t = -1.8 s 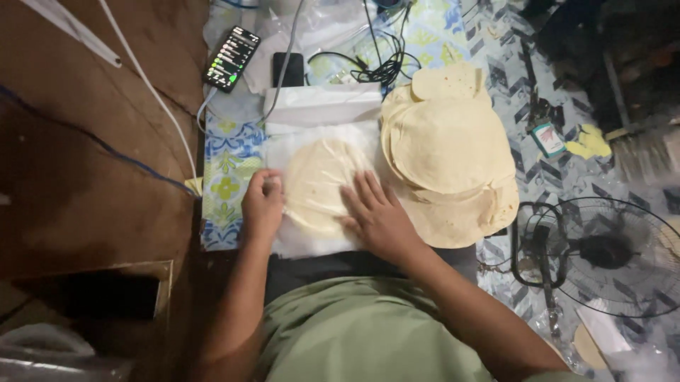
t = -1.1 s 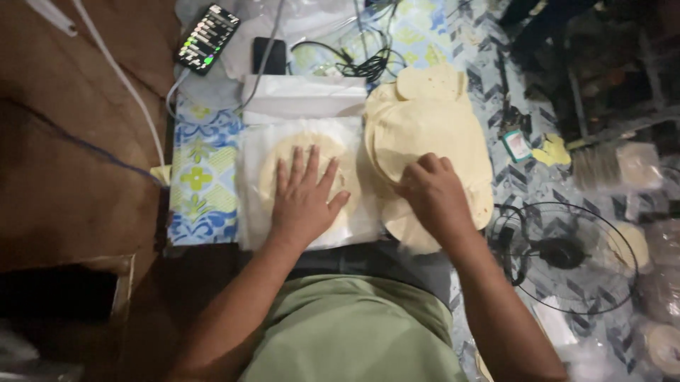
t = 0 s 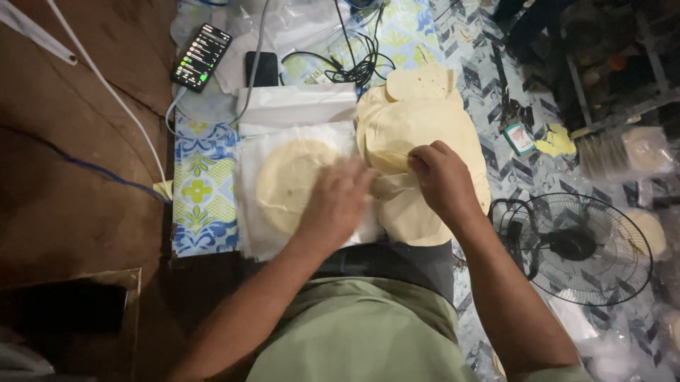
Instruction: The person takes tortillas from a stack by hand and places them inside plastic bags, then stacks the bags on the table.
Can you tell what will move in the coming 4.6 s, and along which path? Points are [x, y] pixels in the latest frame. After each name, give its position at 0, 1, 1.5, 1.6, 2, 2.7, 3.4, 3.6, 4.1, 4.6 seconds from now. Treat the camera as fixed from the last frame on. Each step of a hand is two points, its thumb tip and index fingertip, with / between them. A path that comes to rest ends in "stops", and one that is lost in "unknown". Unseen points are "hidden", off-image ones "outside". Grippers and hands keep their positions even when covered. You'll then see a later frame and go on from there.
round pale tortilla: [422, 136] [426, 124] [486, 79] [545, 31] [407, 123] [308, 189] stops
clear plastic bag: hidden hidden [497, 106] [520, 74] [421, 197] [348, 237] [314, 195] [320, 205] [303, 175] [297, 190]
left hand: [366, 195]/[372, 172] [389, 211]/[408, 187] [389, 210]/[401, 179] [386, 207]/[399, 176] [285, 162]/[302, 161] [266, 198]/[260, 185] [311, 206]/[311, 201] [271, 186]/[282, 184] [255, 174]/[250, 171] [249, 181]/[247, 178]
right hand: [412, 162]/[413, 155] [433, 138]/[434, 128] [527, 38]/[530, 39] [596, 1]/outside [433, 110]/[430, 97] [344, 198]/[356, 180] [363, 174]/[358, 181] [360, 161]/[355, 172] [357, 176]/[367, 152] [342, 225]/[337, 213]

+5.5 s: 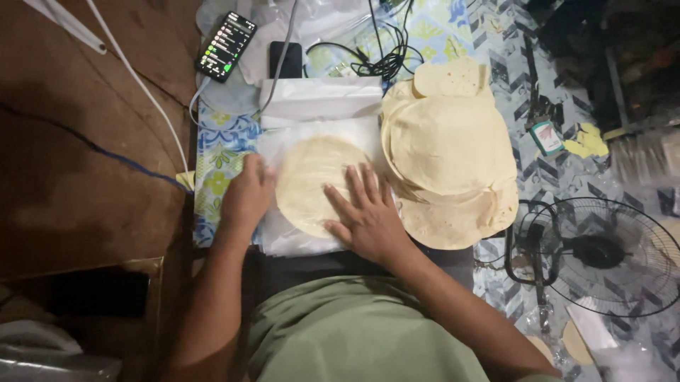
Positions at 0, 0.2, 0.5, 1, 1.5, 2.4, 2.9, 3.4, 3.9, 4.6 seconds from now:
smartphone with lit screen: [225, 47] [225, 47] [225, 47] [225, 47] [225, 47] [225, 47] [225, 47] [225, 47] [225, 47] [228, 33]
round pale tortilla: [448, 144] [448, 144] [448, 144] [448, 144] [450, 145] [437, 139] [442, 165] [448, 195] [342, 174] [326, 183]
left hand: [264, 172]/[256, 163] [263, 160]/[258, 136] [341, 194]/[324, 154] [328, 190]/[320, 152] [343, 184]/[332, 146] [401, 197]/[408, 161] [413, 206]/[424, 171] [318, 146]/[343, 149] [265, 135]/[267, 146] [236, 67]/[201, 22]
right hand: [325, 227]/[326, 187] [324, 226]/[324, 186] [340, 204]/[345, 169] [333, 155]/[345, 126] [411, 187]/[417, 171] [443, 146]/[457, 125] unknown

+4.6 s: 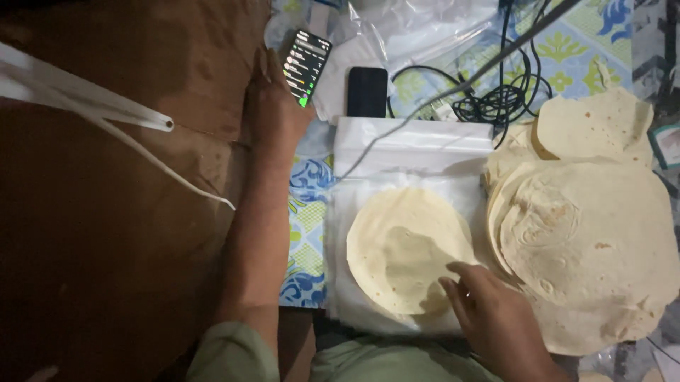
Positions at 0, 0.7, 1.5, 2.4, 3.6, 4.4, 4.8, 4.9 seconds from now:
smartphone with lit screen: [303, 67] [289, 180] [303, 209] [253, 75] [307, 88] [303, 115] stops
clear plastic bag: hidden hidden hidden hidden hidden [449, 161] [462, 154] [487, 160]
folded bundle of plastic bags: [414, 149] [414, 149] [414, 149] [414, 149] [414, 149] [445, 139] [446, 110] [432, 113]
left hand: [307, 102]/[271, 54] [320, 235]/[227, 201] [327, 268]/[234, 235] [293, 113]/[196, 60] [299, 126]/[283, 60] [451, 199]/[438, 172] [432, 152]/[424, 159] [416, 147]/[411, 145]
right hand: [447, 292]/[454, 270] [366, 237]/[330, 191] [382, 235]/[311, 203] [533, 266]/[456, 243] [493, 246]/[493, 237] [482, 163]/[484, 153] [537, 154]/[536, 159] [607, 143]/[593, 150]

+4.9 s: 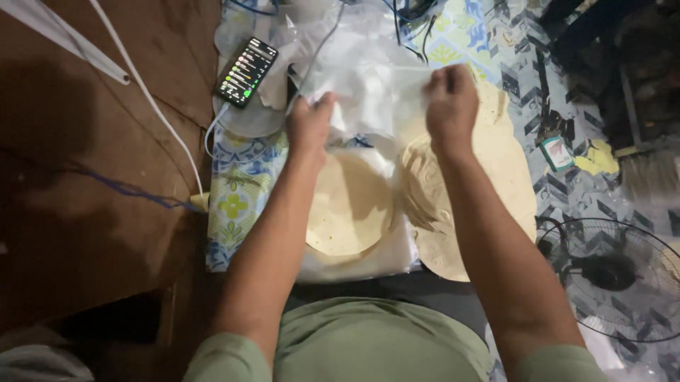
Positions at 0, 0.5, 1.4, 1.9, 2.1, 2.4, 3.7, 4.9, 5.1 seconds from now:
round pale tortilla: [476, 175] [476, 175] [476, 175] [476, 175] [476, 175] [476, 175] [456, 161] [495, 123] [476, 122]
clear plastic bag: [377, 101] [420, 99] [329, 193] [327, 197] [323, 198] [326, 199] [331, 201] stops
clear plastic bag: hidden hidden hidden hidden hidden hidden [454, 239] [562, 117] [513, 175]
folded bundle of plastic bags: [335, 69] [313, 89] stops
left hand: [328, 97]/[327, 101] [344, 104]/[380, 128] [298, 197]/[286, 202] [287, 208]/[288, 210] [283, 213]/[287, 216] [282, 208]/[286, 214] [380, 202]/[372, 169] [431, 214]/[437, 187] [428, 223]/[437, 191]
right hand: [438, 70]/[433, 77] [520, 75]/[495, 78] [382, 194]/[368, 189] [394, 210]/[395, 194] [329, 224]/[320, 211] [317, 236]/[313, 189] [440, 207]/[439, 199] [569, 73]/[558, 65] [484, 122]/[504, 125]

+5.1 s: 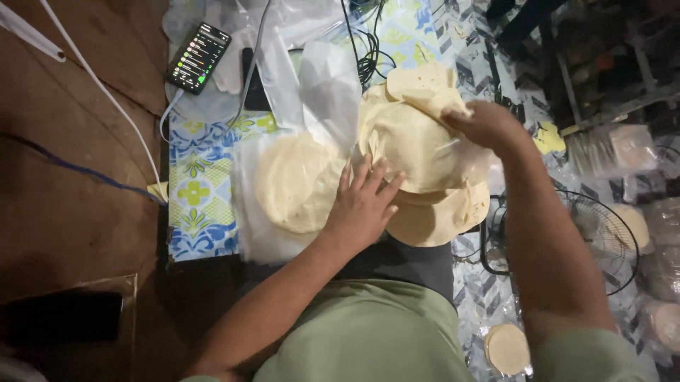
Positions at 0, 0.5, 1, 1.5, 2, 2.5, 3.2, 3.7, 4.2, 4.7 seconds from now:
round pale tortilla: [438, 108] [437, 106] [552, 32] [290, 191] [294, 172] [303, 183] stops
clear plastic bag: [475, 157] [472, 141] [524, 106] [355, 213] [352, 228] [366, 216] [304, 198] [302, 192] [296, 181] [297, 188]
left hand: [396, 207]/[402, 175] [389, 216]/[393, 178] [326, 194]/[319, 163] [217, 171]/[259, 174] [250, 190]/[240, 165] [265, 196]/[241, 174] [271, 192]/[284, 196] [239, 169]/[249, 175] [241, 159]/[237, 162] [298, 197]/[289, 166]
right hand: [445, 107]/[464, 109] [472, 113]/[489, 104] [527, 31]/[519, 38] [337, 187]/[327, 164] [341, 186]/[332, 159] [380, 152]/[362, 163] [375, 166]/[372, 176] [358, 173]/[359, 169] [339, 170]/[348, 165] [349, 183]/[331, 158]

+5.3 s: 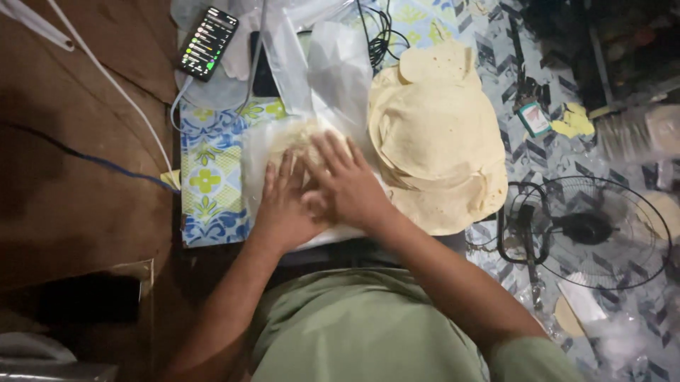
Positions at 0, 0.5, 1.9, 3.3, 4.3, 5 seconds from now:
round pale tortilla: [436, 132] [443, 125] [470, 114] [497, 129] [306, 167] [302, 179]
left hand: [334, 217]/[321, 164] [335, 208]/[318, 163] [435, 155]/[427, 155] [411, 147]/[405, 114] [267, 183]/[269, 174] [313, 180]/[299, 151]
right hand: [307, 194]/[306, 154] [392, 171]/[395, 155] [434, 136]/[436, 137] [539, 112]/[536, 116] [350, 179]/[359, 147] [337, 104]/[359, 87]

